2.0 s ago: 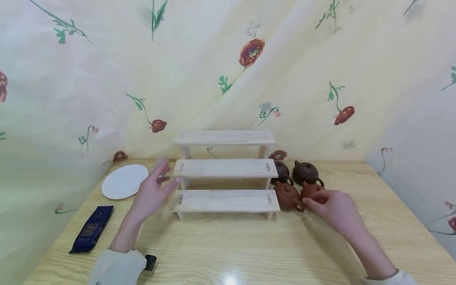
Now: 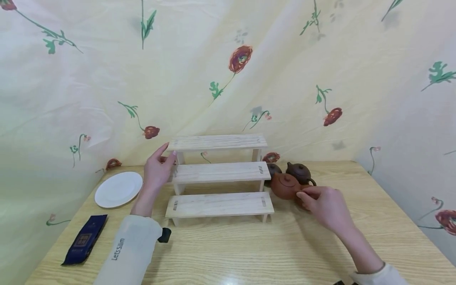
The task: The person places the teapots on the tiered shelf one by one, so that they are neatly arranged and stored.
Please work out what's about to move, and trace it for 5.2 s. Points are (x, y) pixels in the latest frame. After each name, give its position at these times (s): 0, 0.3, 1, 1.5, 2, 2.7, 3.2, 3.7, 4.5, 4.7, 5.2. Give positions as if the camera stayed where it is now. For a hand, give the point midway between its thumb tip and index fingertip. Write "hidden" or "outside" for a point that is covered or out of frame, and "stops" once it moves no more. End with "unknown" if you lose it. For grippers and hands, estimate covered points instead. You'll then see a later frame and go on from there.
red-brown clay teapot with flat lid knob: (286, 186) (292, 175) (265, 152) (228, 140) (204, 134) (188, 132) (187, 135) stops
right hand: (306, 194) (314, 184) (291, 157) (251, 140) (226, 130) (210, 129) (208, 131) (206, 130) (275, 127) (302, 141) (338, 187)

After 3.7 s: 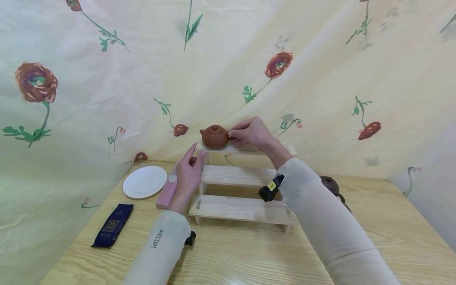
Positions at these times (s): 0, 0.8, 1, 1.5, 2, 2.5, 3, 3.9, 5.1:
red-brown clay teapot with round lid knob: (338, 214) (338, 214) (338, 214) (338, 214) (338, 214) (339, 213) (338, 212) (340, 204) (304, 148)
right hand: (236, 133) (308, 136) (337, 153) (373, 205) (367, 224) (362, 227) (362, 227) (364, 214) (333, 149)

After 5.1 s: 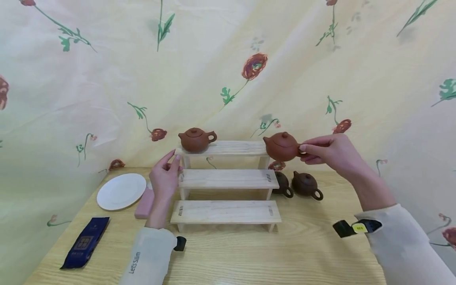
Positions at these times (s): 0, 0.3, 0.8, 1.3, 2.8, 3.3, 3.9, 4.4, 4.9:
red-brown clay teapot with round lid knob: (282, 147) (266, 140) (250, 138) stops
left hand: (184, 152) (183, 152) (184, 152) (183, 152) (184, 153) (184, 153) (181, 167) (190, 178) (189, 178)
right hand: (309, 147) (291, 139) (274, 138) (271, 138) (277, 135) (300, 136) (311, 155) (308, 178) (297, 189)

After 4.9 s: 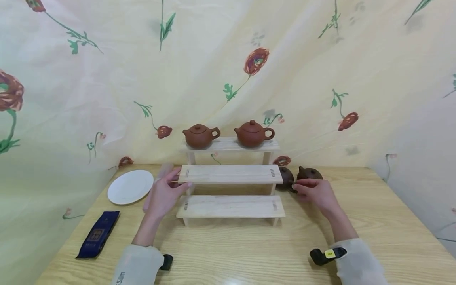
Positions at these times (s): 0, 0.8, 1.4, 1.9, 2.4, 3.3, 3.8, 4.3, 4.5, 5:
dark brown clay teapot: (285, 178) (284, 177) (285, 178) (285, 174) (288, 169) (298, 161) (298, 153) (271, 151) (259, 154) (230, 160)
right hand: (301, 184) (300, 186) (299, 186) (300, 183) (306, 178) (322, 168) (323, 159) (300, 155) (286, 156) (255, 161)

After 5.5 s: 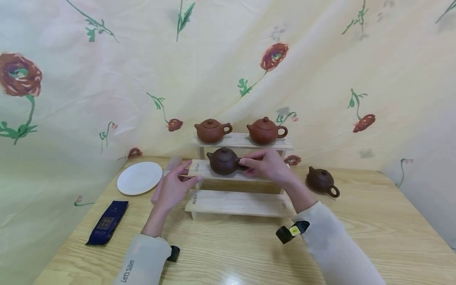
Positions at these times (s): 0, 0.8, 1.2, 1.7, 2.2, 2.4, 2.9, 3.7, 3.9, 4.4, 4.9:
dark brown clay teapot: (224, 162) (212, 160) stops
right hand: (248, 163) (234, 161) (232, 161) (232, 162) (233, 162) (233, 162) (265, 159) (340, 173) (346, 181) (342, 188) (340, 189)

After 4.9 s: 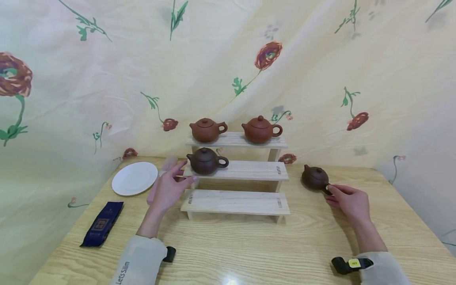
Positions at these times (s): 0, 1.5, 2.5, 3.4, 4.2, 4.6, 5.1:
dark brown clay teapot: (315, 178) (315, 178) (314, 172) (306, 170) (302, 162) (296, 158) (283, 158)
right hand: (334, 187) (334, 185) (336, 180) (332, 178) (331, 168) (325, 164) (312, 161)

